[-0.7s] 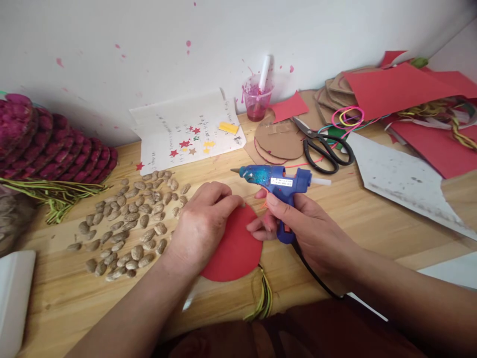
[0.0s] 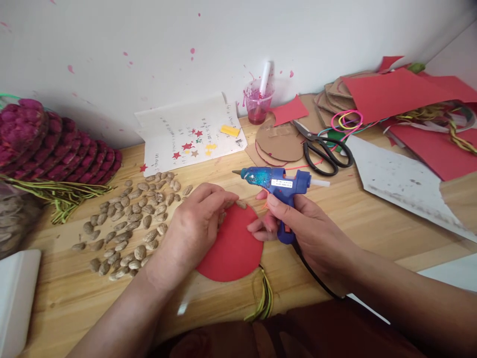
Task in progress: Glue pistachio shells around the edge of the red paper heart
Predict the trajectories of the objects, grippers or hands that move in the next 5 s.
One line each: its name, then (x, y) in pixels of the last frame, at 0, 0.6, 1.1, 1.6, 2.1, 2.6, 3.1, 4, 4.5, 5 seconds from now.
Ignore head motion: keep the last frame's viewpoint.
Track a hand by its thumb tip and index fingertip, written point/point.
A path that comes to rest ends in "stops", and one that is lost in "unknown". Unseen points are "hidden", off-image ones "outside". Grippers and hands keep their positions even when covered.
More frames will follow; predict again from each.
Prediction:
blue hot glue gun: (282, 187) (282, 186) (282, 187) (282, 187) (282, 187) (282, 187) (282, 187) (289, 179) (297, 181) (294, 180)
left hand: (220, 203)/(239, 201) (231, 205)/(240, 205) (230, 203)/(240, 208) (230, 204)/(240, 207) (230, 208)/(243, 200) (239, 227)/(249, 214) (243, 231)/(246, 219) (245, 226)/(242, 224) (244, 223)/(242, 221) (242, 223)/(242, 219)
right hand: (265, 193)/(259, 199) (264, 194)/(260, 199) (265, 196)/(260, 199) (264, 195)/(260, 200) (264, 195)/(261, 200) (264, 195)/(261, 200) (262, 196)/(261, 198) (268, 188)/(268, 189) (273, 187)/(271, 186) (273, 192)/(270, 187)

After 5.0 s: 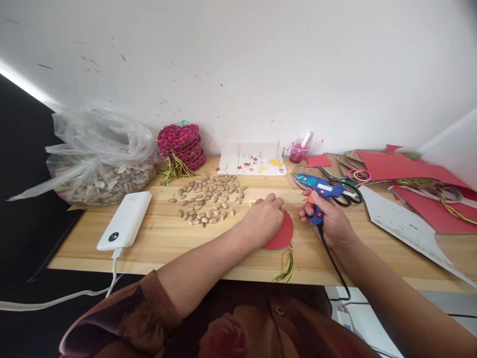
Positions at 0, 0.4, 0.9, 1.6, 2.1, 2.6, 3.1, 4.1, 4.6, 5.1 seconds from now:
left hand: (280, 216)/(278, 217) (269, 205)/(281, 200) (260, 249)/(270, 227) (270, 256)/(262, 245) (270, 260)/(263, 251) (283, 268)/(282, 264) (308, 301)/(328, 294) (259, 261)/(274, 264) unknown

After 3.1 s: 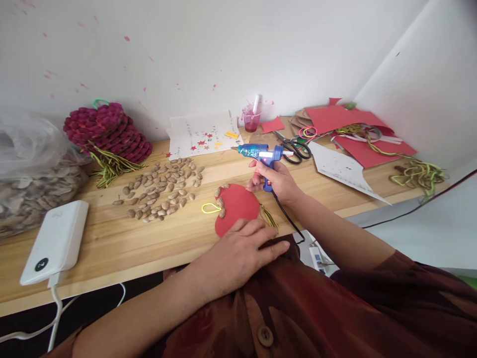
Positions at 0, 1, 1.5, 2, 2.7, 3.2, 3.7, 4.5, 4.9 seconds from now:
left hand: (267, 253)/(283, 242) (209, 237)/(226, 234) unknown
right hand: (255, 160)/(252, 165) (254, 160)/(252, 164) (252, 161)/(251, 164) (253, 161)/(250, 165) (252, 163)/(253, 168) (249, 164)/(252, 168) (252, 165)/(260, 173) (251, 164)/(255, 171) (250, 160)/(249, 166)

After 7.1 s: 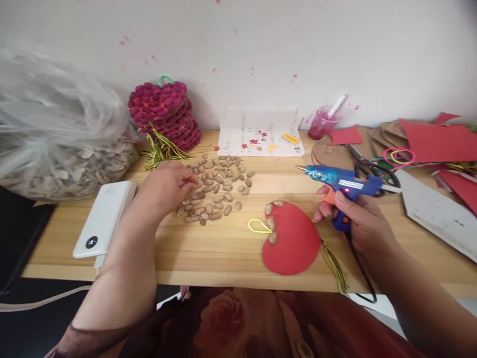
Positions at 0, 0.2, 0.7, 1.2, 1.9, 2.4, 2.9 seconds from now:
left hand: (193, 182)/(197, 185) (192, 182)/(195, 185) (191, 179)/(194, 181) (194, 172)/(198, 174) (196, 174)/(203, 172) (202, 175)/(206, 173) (203, 174)/(206, 177)

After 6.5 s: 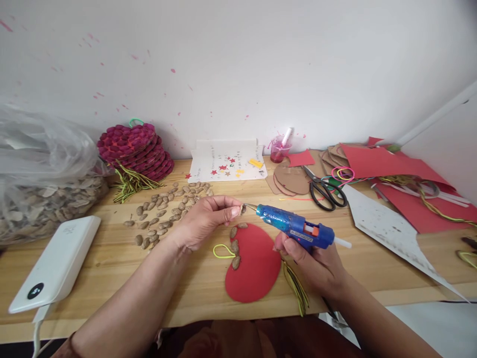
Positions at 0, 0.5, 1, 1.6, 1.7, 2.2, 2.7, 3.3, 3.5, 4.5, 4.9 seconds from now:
blue hot glue gun: hidden hidden hidden (293, 236) (292, 236) (292, 236) (293, 235) (291, 232) (291, 228) (290, 213) (290, 212)
pistachio shell: (244, 208) (242, 209) (239, 203) (241, 205) (241, 205) (240, 205) (240, 204) (239, 203) (242, 205) (258, 227) (257, 226)
left hand: (245, 211)/(240, 209) (245, 211)/(241, 208) (241, 206)/(237, 204) (242, 209)/(238, 206) (242, 209)/(238, 206) (241, 208)/(237, 205) (241, 207)/(237, 205) (240, 206)/(237, 205) (244, 208)/(239, 206) (252, 227)/(256, 228) (252, 227)/(255, 229)

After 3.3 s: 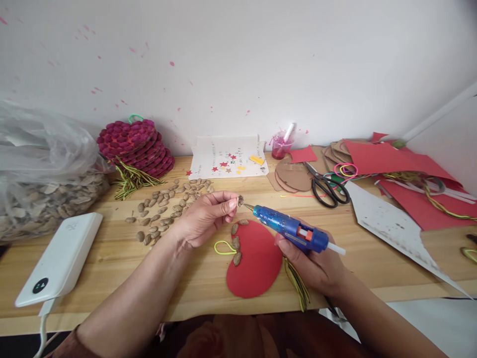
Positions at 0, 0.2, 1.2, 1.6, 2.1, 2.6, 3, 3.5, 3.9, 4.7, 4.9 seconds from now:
blue hot glue gun: (292, 229) (292, 225) (292, 210) (291, 209) (291, 210) (290, 210) (290, 210) (291, 209) (289, 209) (292, 208) (298, 209)
pistachio shell: (240, 200) (242, 202) (259, 224) (258, 223) (257, 223) (258, 223) (258, 224) hidden hidden hidden hidden
left hand: (241, 203)/(238, 201) (244, 205)/(240, 202) (253, 224)/(257, 225) (253, 224)/(256, 226) (249, 222)/(257, 220) (254, 221)/(258, 222) (253, 220)/(257, 225) (253, 218)/(256, 228) (251, 219)/(257, 223) (247, 238)/(253, 225) (250, 238)/(254, 224)

